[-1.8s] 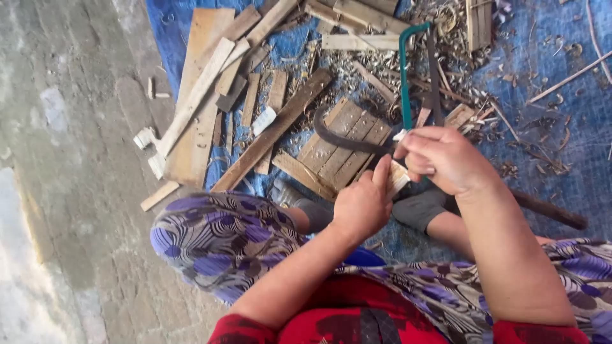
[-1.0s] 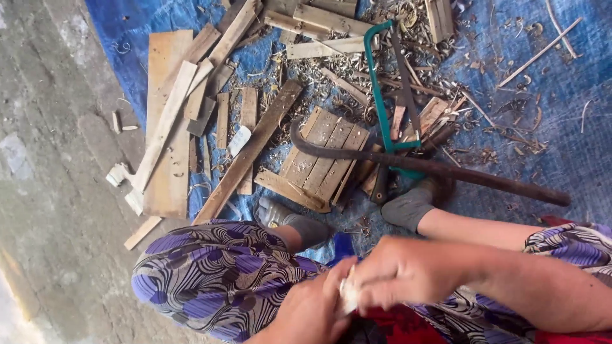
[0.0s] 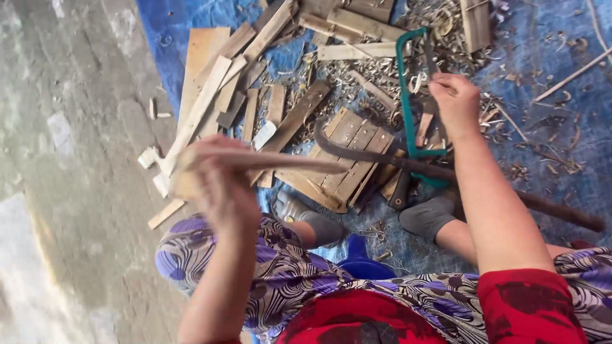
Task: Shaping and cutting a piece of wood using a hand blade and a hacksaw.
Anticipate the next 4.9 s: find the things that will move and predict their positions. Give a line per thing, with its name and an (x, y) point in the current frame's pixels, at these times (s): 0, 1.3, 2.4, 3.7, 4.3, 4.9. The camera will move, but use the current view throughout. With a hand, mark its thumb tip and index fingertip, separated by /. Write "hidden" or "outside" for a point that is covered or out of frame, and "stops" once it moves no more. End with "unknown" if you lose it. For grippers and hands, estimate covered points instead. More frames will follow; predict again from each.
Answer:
tapered light wooden slat: (260, 162) (293, 166) (309, 162) (310, 180) (307, 192) (304, 192)
long-handled curved sickle blade: (449, 175) (380, 194) (415, 189) (409, 192) (409, 194) (403, 195)
left hand: (204, 156)/(223, 150) (289, 192)/(278, 192) (296, 194)/(288, 191) (291, 211)/(278, 206) (292, 226)/(287, 219) (297, 226)/(283, 222)
right hand: (430, 85)/(432, 82) (355, 203)/(364, 186) (377, 186)/(391, 177) (382, 193)/(395, 183) (377, 192)/(389, 188) (368, 194)/(379, 186)

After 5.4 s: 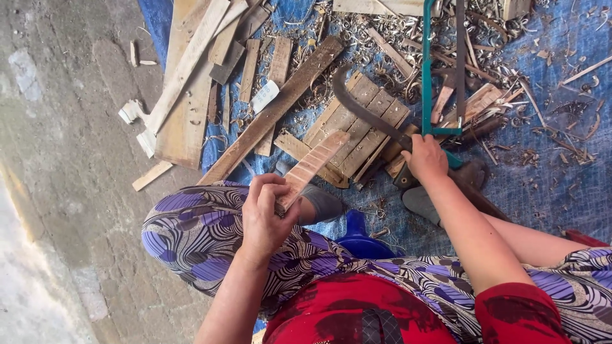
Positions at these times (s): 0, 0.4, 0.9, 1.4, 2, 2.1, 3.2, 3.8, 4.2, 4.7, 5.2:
tapered light wooden slat: (312, 166) (312, 162) (310, 159) (309, 160) (308, 156) (307, 156) (311, 155) (307, 155) (309, 154) (309, 152) (315, 153)
long-handled curved sickle blade: (433, 164) (445, 139) (445, 139) (445, 139) (445, 139) (445, 138) (416, 165) (412, 185) stops
left hand: (300, 197)/(286, 190) (297, 193)/(285, 186) (294, 189)/(280, 184) (298, 183)/(279, 180) (290, 181)/(278, 172) (290, 184)/(278, 169) (302, 185)/(293, 171) (297, 185)/(288, 173) (300, 185)/(290, 172) (300, 186)/(291, 175) (305, 189)/(297, 175)
right hand: (402, 152)/(412, 140) (345, 144)/(341, 139) (365, 124)/(365, 121) (329, 153)/(334, 142) (374, 123)/(380, 112) (386, 135)/(394, 111) (380, 156)/(386, 150) (372, 178)/(373, 169) stops

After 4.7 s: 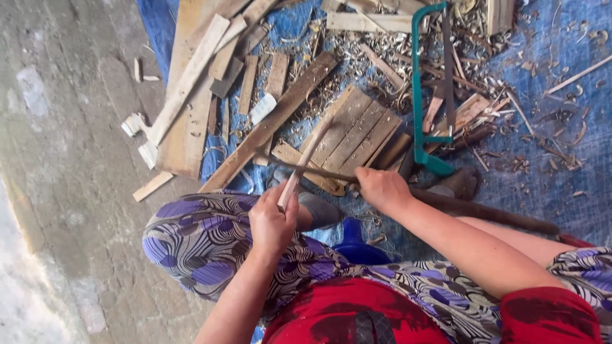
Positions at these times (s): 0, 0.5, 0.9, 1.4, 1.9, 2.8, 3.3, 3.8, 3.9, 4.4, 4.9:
long-handled curved sickle blade: (404, 191) (405, 193) (405, 180) (410, 176) (398, 180) (400, 181) (407, 171) (406, 186) (407, 191) (398, 196) (402, 188)
left hand: (297, 195)/(288, 184) (301, 198)/(294, 184) (300, 197)/(293, 185) (298, 195)/(290, 181) (306, 201)/(300, 189) (295, 196)/(291, 189) (297, 197)/(292, 189) (295, 198)/(291, 192) (294, 198)/(289, 191) (289, 192)/(283, 187) (291, 190)/(286, 176)
right hand: (364, 182)/(366, 180) (365, 184)/(366, 179) (371, 167)/(378, 163) (376, 163)/(386, 159) (365, 172)/(369, 167) (366, 174)/(371, 169) (381, 158)/(384, 158) (371, 174)/(376, 170) (370, 185)/(371, 176) (363, 188)/(363, 182) (365, 181)/(368, 175)

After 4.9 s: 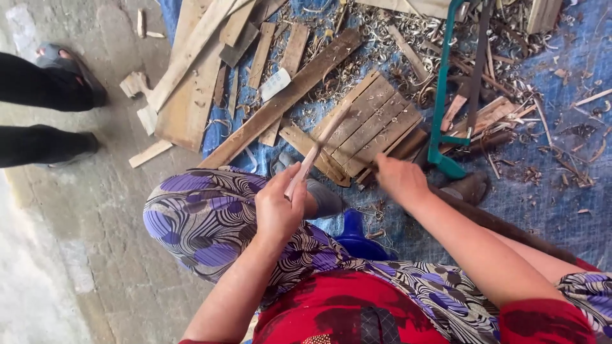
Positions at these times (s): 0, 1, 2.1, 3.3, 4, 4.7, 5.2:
long-handled curved sickle blade: (416, 186) (422, 179) (412, 166) (419, 171) (425, 167) stops
left hand: (304, 179)/(300, 163) (298, 180)/(292, 154) (307, 186)/(298, 158) (304, 186)/(299, 158) (296, 191)/(302, 163) (310, 195)/(315, 169) (307, 179)/(297, 167)
right hand: (377, 174)/(381, 168) (386, 158)/(387, 153) (377, 151)/(388, 149) (377, 150)/(390, 147) (389, 146)/(401, 146) (389, 149)/(401, 147) (395, 148)/(407, 148)

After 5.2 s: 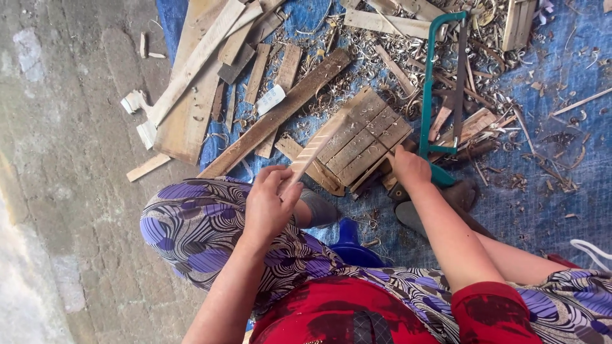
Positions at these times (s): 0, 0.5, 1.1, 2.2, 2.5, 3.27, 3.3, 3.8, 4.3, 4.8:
tapered light wooden slat: (315, 149) (321, 154) (331, 150) (331, 148) (334, 155) (332, 146) (331, 144) (335, 140) (330, 145) (326, 146)
long-handled curved sickle blade: (419, 176) (406, 181) (418, 175) (404, 191) (409, 189) (410, 174) (409, 177) (400, 182) stops
left hand: (302, 185)/(292, 174) (300, 204)/(293, 171) (305, 189)/(309, 165) (302, 181)/(308, 166) (303, 184)/(311, 162) (302, 184)/(305, 163) (302, 184)/(306, 164) (303, 182)/(305, 161) (300, 182)/(300, 165) (295, 182)/(297, 160)
right hand: (386, 157)/(398, 157) (370, 168)/(376, 161) (382, 155)/(394, 155) (368, 171)/(373, 167) (375, 168)/(381, 166) (378, 157)/(386, 156) (375, 162)/(382, 159) (367, 166)/(370, 165) (373, 165)/(377, 161) (372, 159)/(378, 160)

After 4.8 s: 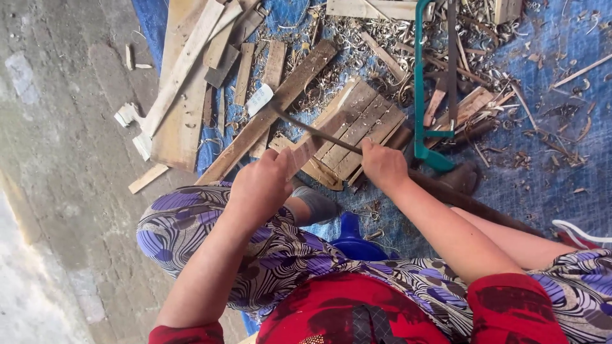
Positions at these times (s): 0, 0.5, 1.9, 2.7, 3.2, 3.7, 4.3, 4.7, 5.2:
tapered light wooden slat: (312, 143) (304, 146) (292, 139) (310, 143) (302, 142) (301, 141) (298, 143) (299, 145) (294, 141)
long-handled curved sickle blade: (397, 169) (405, 170) (416, 166) (409, 168) (402, 167) (416, 167) (413, 167) (414, 163) (422, 162)
left hand: (283, 182)/(284, 160) (289, 179)/(287, 148) (258, 143)/(255, 134) (290, 188)/(278, 163) (270, 171)/(267, 176) (264, 177)/(261, 178) (266, 171)/(258, 177) (270, 173)/(260, 177) (265, 175)/(260, 165)
right hand: (364, 151)/(370, 151) (367, 153)/(378, 147) (384, 143)/(393, 142) (376, 152)/(386, 149) (363, 153)/(371, 146) (381, 150)/(394, 146) (379, 151)/(392, 148) (383, 147)/(395, 144) (392, 148)/(406, 135)

